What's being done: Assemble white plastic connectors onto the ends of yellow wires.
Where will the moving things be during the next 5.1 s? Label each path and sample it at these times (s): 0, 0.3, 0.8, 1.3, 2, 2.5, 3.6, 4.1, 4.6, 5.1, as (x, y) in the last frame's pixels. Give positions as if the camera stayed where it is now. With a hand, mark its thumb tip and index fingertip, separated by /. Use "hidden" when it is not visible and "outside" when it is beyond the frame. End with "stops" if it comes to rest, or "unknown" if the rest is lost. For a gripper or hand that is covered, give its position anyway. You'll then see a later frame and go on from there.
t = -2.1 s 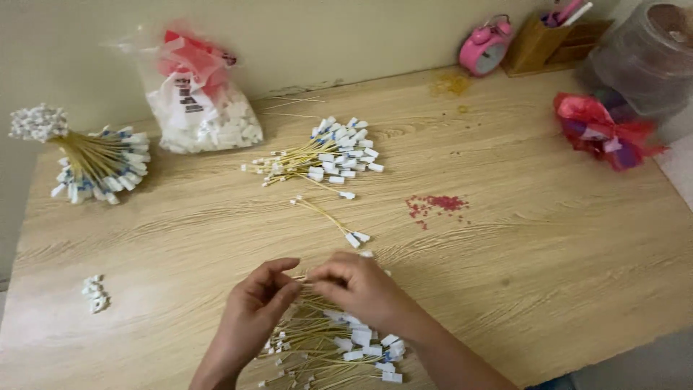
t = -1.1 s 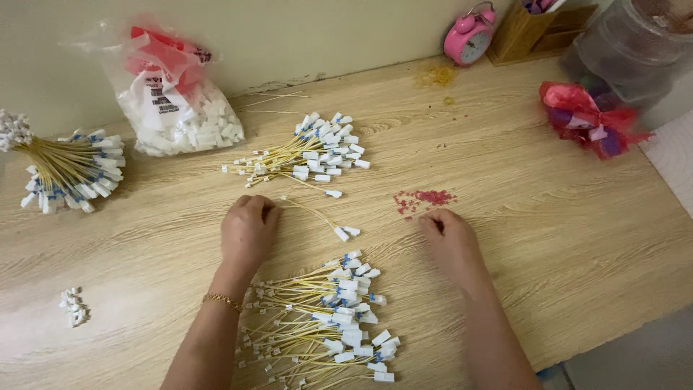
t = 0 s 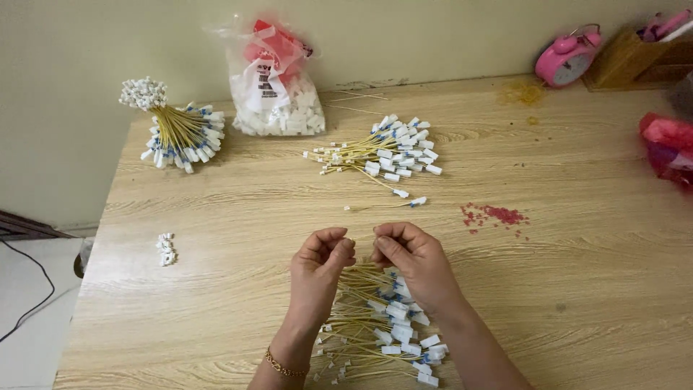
yellow wire with white connectors: (366, 238) (365, 247) (366, 248) (368, 249) (378, 256) (378, 258) stops
left hand: (345, 242)/(347, 234) (349, 244)/(353, 238) (351, 248)/(355, 242) (351, 248)/(352, 238) (358, 258)/(355, 234) stops
right hand: (383, 240)/(375, 236) (378, 246)/(372, 243) (377, 249)/(371, 240) (374, 252)/(372, 243) (369, 261)/(366, 256) (369, 265)/(368, 259) (370, 257)/(367, 252) (371, 259)/(367, 255) (373, 264)/(369, 258) (376, 263)/(369, 256)

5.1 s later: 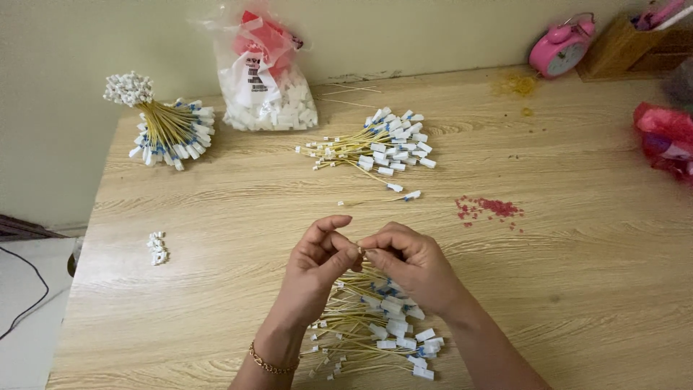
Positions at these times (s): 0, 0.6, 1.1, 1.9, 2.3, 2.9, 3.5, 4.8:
yellow wire with white connectors: (368, 252) (356, 257) (358, 242) (358, 242) hidden hidden hidden hidden
yellow wire with white connectors: (379, 200) (379, 200) (379, 200) (369, 212) (361, 229) (366, 238) (368, 247) hidden
left hand: (351, 250)/(349, 222) (324, 260)/(325, 237) (347, 209)/(342, 194) (340, 219)/(341, 208) (339, 225)/(344, 217) (346, 239)/(346, 223) (350, 247)/(351, 227) (309, 206)/(306, 196)
right hand: (370, 257)/(363, 250) (391, 244)/(386, 241) (482, 225)/(489, 223) (442, 225)/(439, 223) (384, 235)/(379, 229) (366, 240)/(367, 233) (362, 249)/(367, 242) (348, 257)/(354, 249)

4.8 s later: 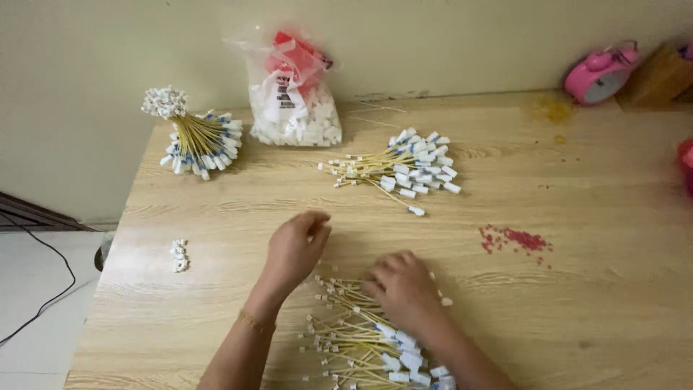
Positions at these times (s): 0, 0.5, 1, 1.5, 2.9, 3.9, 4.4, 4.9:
yellow wire with white connectors: hidden hidden (381, 169) (376, 196) (389, 251) (378, 283) (380, 296) (360, 297)
left hand: (328, 228)/(325, 218) (369, 162)/(364, 149) (380, 168)/(379, 165) (361, 217)/(356, 210) (354, 265)/(358, 256) (341, 338)/(338, 305) (344, 360)/(340, 320) (336, 339)/(338, 319)
right hand: (364, 284)/(370, 275) (448, 275)/(445, 263) (527, 264)/(529, 257) (505, 259)/(511, 259) (414, 252)/(408, 243) (353, 345)/(354, 331) (373, 360)/(362, 352) (354, 346)/(350, 335)

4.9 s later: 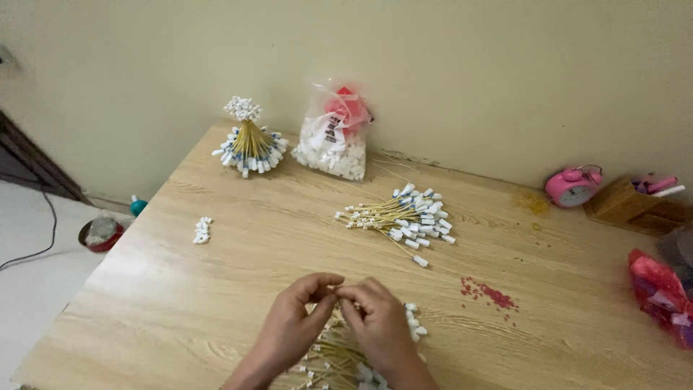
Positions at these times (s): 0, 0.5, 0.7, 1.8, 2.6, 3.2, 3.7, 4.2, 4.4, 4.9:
yellow wire with white connectors: hidden hidden hidden (367, 230) (375, 260) (374, 275) (372, 281) (365, 283) (370, 288) (359, 284)
left hand: (332, 292)/(337, 278) (343, 203)/(344, 194) (341, 204)/(341, 202) (355, 236)/(352, 232) (347, 258)/(352, 253) (358, 271)/(356, 259) (359, 273)/(358, 260) (356, 280)/(357, 266) (357, 281)/(360, 266) (335, 271)/(331, 267)
right hand: (343, 304)/(342, 295) (402, 292)/(397, 283) (453, 305)/(450, 297) (466, 294)/(471, 296) (379, 274)/(375, 267) (368, 273)/(370, 267) (367, 278)/(369, 274) (370, 281)/(367, 275) (370, 284)/(366, 279) (464, 294)/(463, 284)

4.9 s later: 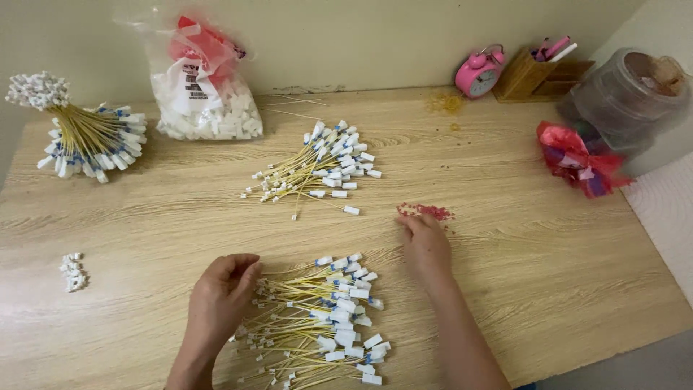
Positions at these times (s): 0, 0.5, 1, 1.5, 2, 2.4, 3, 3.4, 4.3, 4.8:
yellow wire with white connectors: hidden hidden hidden hidden hidden (273, 177) (290, 254) (298, 273) (300, 299) (287, 268)
left hand: (257, 267)/(254, 262) (280, 235)/(277, 226) (301, 217)/(285, 208) (286, 209)/(281, 209) (246, 183)/(239, 171) (247, 182)/(247, 184) (265, 258)/(261, 239) (272, 279)/(269, 257) (287, 309)/(286, 282) (243, 269)/(237, 262)
right hand: (407, 229)/(404, 219) (397, 236)/(401, 230) (391, 235)/(397, 232) (402, 234)/(400, 230) (390, 232)/(386, 228) (384, 234)/(380, 228) (286, 267)/(284, 259) (281, 291)/(278, 284) (301, 310)/(293, 307) (387, 239)/(395, 233)

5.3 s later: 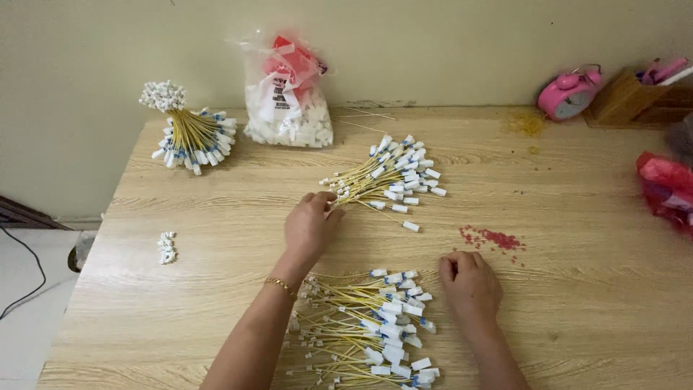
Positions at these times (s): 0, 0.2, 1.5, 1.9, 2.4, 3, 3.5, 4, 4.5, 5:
yellow wire with white connectors: (353, 198) (355, 198) (366, 276) (367, 279) (366, 280) (357, 275) (344, 276) (344, 276) hidden hidden
yellow wire with white connectors: hidden hidden (348, 206) (348, 206) (348, 206) (348, 206) (348, 206) (342, 198) (361, 243) (352, 266)
left hand: (340, 210)/(332, 199) (341, 207)/(336, 200) (346, 273)/(346, 262) (346, 278)/(346, 267) (346, 277)/(345, 264) (335, 278)/(335, 268) (315, 235)/(311, 226) (326, 217)/(321, 217) (330, 248)/(338, 242) (335, 265)/(335, 251)
right hand: (445, 261)/(452, 260) (443, 261)/(450, 258) (364, 280)/(366, 273) (360, 284)/(364, 273) (361, 285)/(359, 278) (378, 275)/(374, 268) (455, 252)/(459, 249) (440, 249)/(444, 250) (388, 260)/(384, 254) (361, 275)/(357, 264)

